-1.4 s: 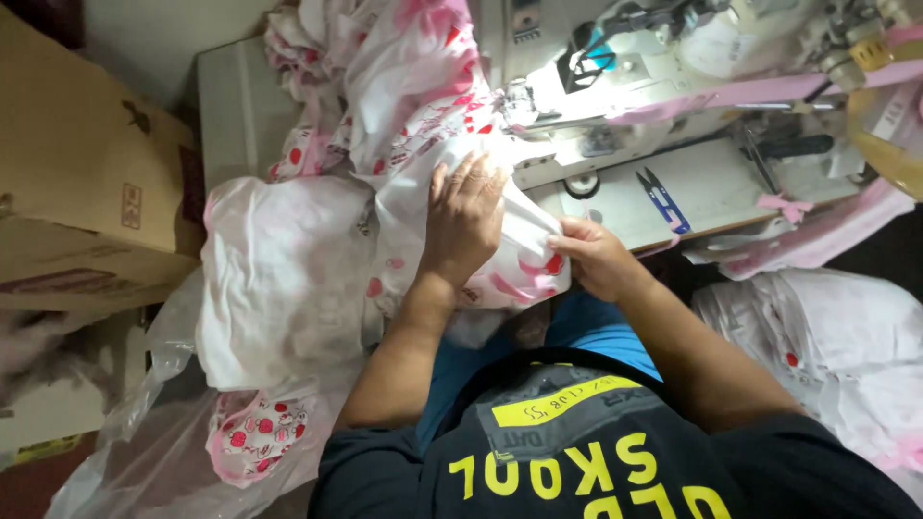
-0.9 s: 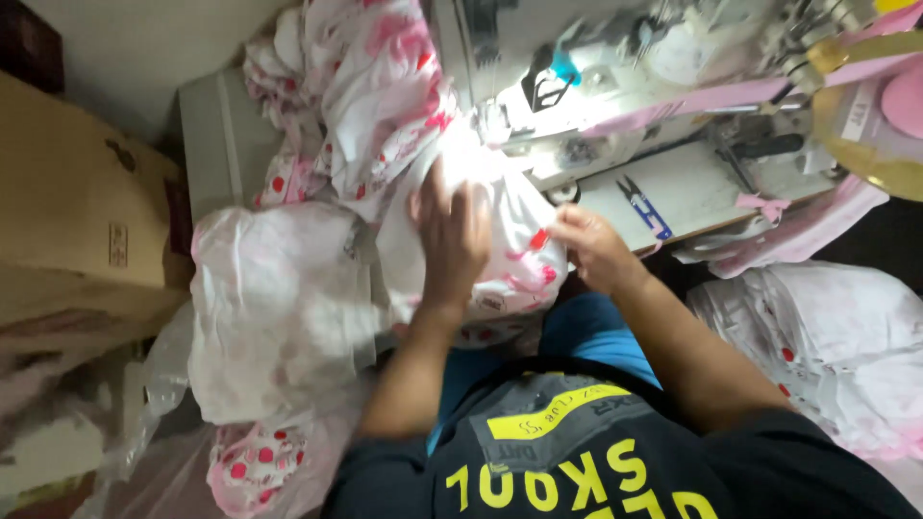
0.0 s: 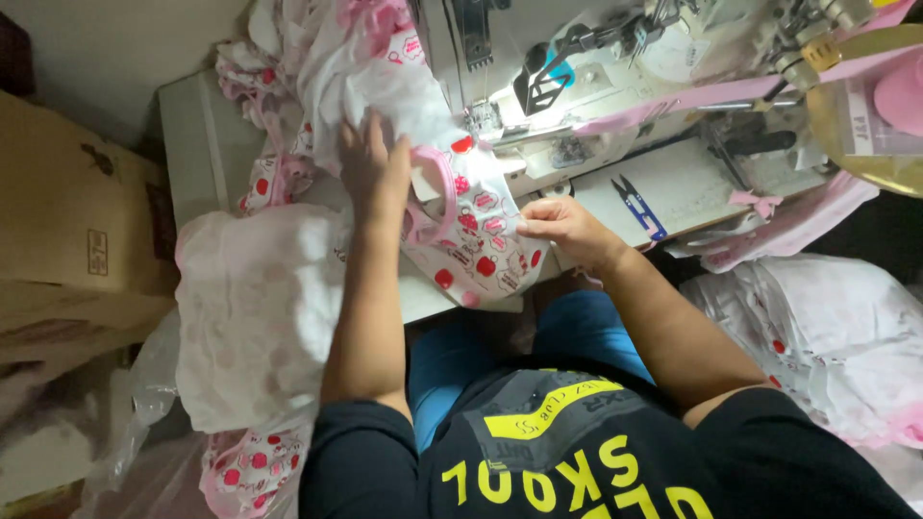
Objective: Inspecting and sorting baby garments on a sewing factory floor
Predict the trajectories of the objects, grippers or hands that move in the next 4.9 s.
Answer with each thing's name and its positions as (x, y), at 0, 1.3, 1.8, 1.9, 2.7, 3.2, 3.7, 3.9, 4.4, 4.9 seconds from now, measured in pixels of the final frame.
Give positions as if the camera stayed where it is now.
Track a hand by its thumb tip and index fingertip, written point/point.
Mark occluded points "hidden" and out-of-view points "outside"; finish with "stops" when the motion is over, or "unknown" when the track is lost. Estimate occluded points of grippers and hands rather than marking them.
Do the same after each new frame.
white baby vest with pink trim and red print: (440, 195) (385, 153) (378, 140) (378, 140) (378, 140) (378, 140) (378, 140) hidden hidden hidden
white baby vest with pink trim and red print: (263, 314) (263, 314) (246, 314) (240, 315) (474, 275) (488, 249) (445, 227) (444, 214) (457, 221) (436, 214)
left hand: (404, 136)/(379, 114) (391, 213)/(387, 181) (326, 312)/(324, 311) (316, 320)/(316, 320) (475, 208)/(470, 174) (465, 194)/(464, 170) (416, 177)/(395, 152) (416, 152)/(393, 131) (450, 274)/(438, 261) (388, 225)/(389, 215)
right hand: (511, 229)/(513, 231) (445, 188)/(437, 173) (355, 243)/(338, 235) (329, 270)/(300, 246) (536, 249)/(526, 247) (535, 220)/(535, 224) (515, 240)/(518, 247) (499, 215)/(505, 219) (505, 234)/(501, 203) (506, 199)/(492, 179)

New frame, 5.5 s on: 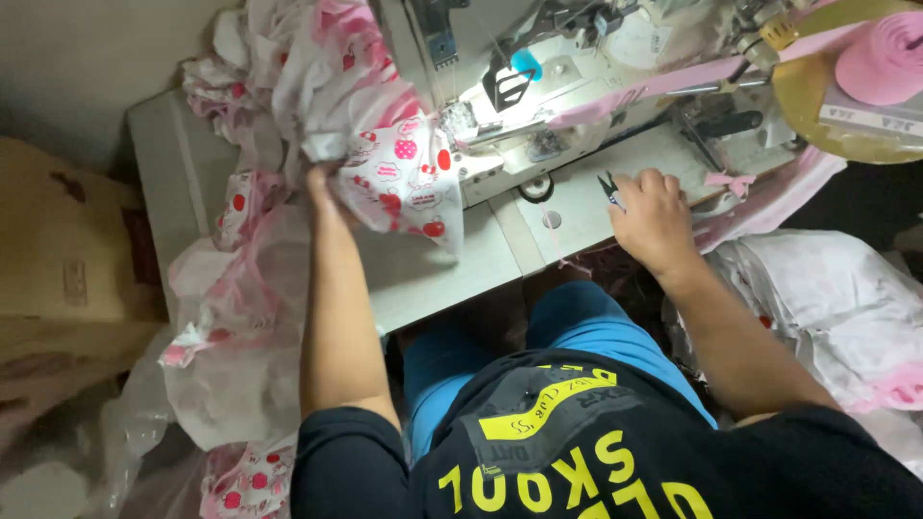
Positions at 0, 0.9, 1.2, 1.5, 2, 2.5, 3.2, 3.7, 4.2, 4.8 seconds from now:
white baby vest with pink trim and red print: (387, 151) (336, 190) (336, 190) (336, 190) (336, 190) (336, 190) hidden hidden hidden hidden
white baby vest with pink trim and red print: (238, 324) (230, 332) (228, 346) (182, 330) (441, 288) (454, 249) (427, 207) (428, 215) (397, 189) (341, 201)
blue-handled thread snips: (623, 205) (683, 154) stops
left hand: (351, 155)/(349, 150) (341, 326)/(327, 318) (332, 329)/(335, 325) (212, 385)/(206, 396) (445, 209)/(442, 179) (444, 213)/(441, 194) (378, 165)/(361, 128) (423, 292)/(423, 278) (366, 218)/(367, 208) (374, 322)/(368, 308)
right hand: (611, 203)/(617, 181) (558, 188)/(536, 180) (350, 285)/(333, 281) (288, 266)/(257, 249) (506, 248)/(507, 254) (521, 225)/(524, 225) (483, 206)/(486, 207) (500, 247)/(492, 217) (475, 184)/(467, 183) (369, 206)/(355, 190)

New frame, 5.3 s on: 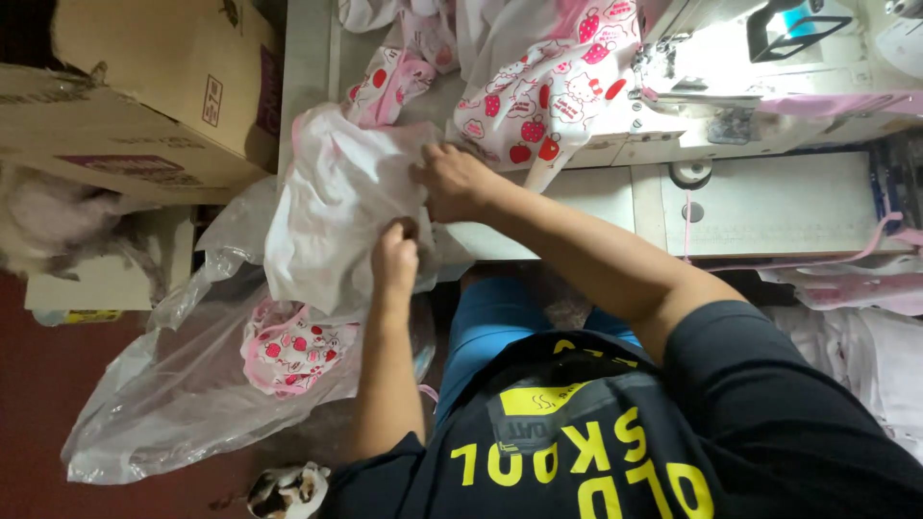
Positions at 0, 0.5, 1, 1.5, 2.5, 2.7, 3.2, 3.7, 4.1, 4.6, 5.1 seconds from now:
white baby vest with pink trim and red print: (349, 205) (358, 228) (598, 215) (614, 194) (592, 152) (601, 128) (573, 97) (524, 125) stops
white baby vest with pink trim and red print: hidden hidden (374, 228) (374, 228) (374, 228) (374, 228) (374, 228) (376, 225) (385, 183) (380, 187) (401, 201)
left hand: (417, 245)/(423, 234) (298, 176)/(286, 185) (625, 147)/(626, 119) (554, 211)/(563, 180) (556, 226)/(595, 195) (548, 201)/(587, 172) (568, 126)/(570, 101) (354, 229)/(324, 217) (342, 190)/(348, 138) (329, 187)/(332, 173) (304, 211)/(295, 185)
right hand: (431, 200)/(418, 175) (492, 232)/(487, 211) (669, 219)/(663, 221) (680, 218)/(677, 218) (653, 210)/(663, 173) (658, 183)/(665, 150) (653, 153)/(645, 122) (503, 236)/(497, 224) (394, 144)/(377, 107) (387, 124)/(379, 135) (448, 110)/(421, 121)

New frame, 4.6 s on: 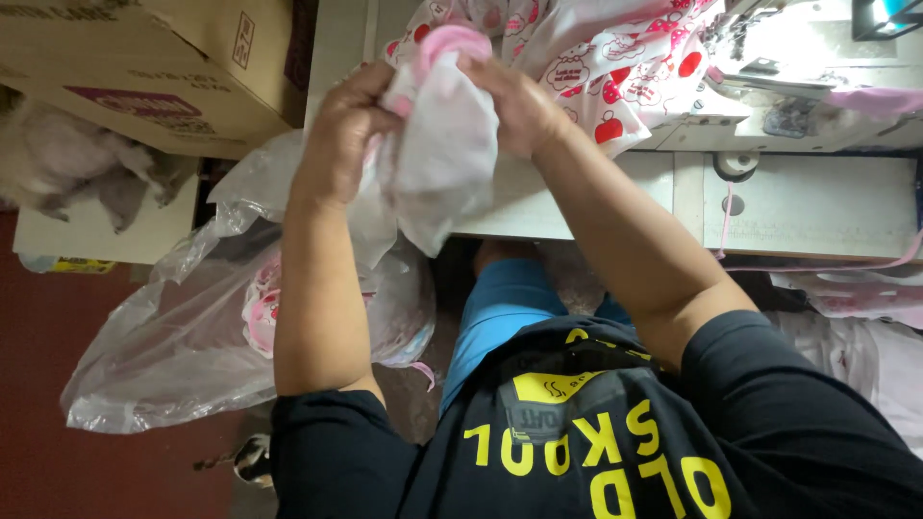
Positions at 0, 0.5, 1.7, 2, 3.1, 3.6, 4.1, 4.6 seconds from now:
white baby vest with pink trim and red print: (440, 137) (479, 147) (402, 126) (384, 141) (474, 177) (620, 174) (624, 161) (624, 144)
left hand: (395, 128)/(403, 111) (390, 141)/(375, 115) (342, 147)/(336, 123) (434, 210)/(423, 199) (433, 47)/(437, 64) (700, 117)/(707, 80) (678, 148)/(682, 125) (614, 59)/(588, 20)
right hand: (460, 66)/(450, 78) (555, 45)/(528, 53) unknown

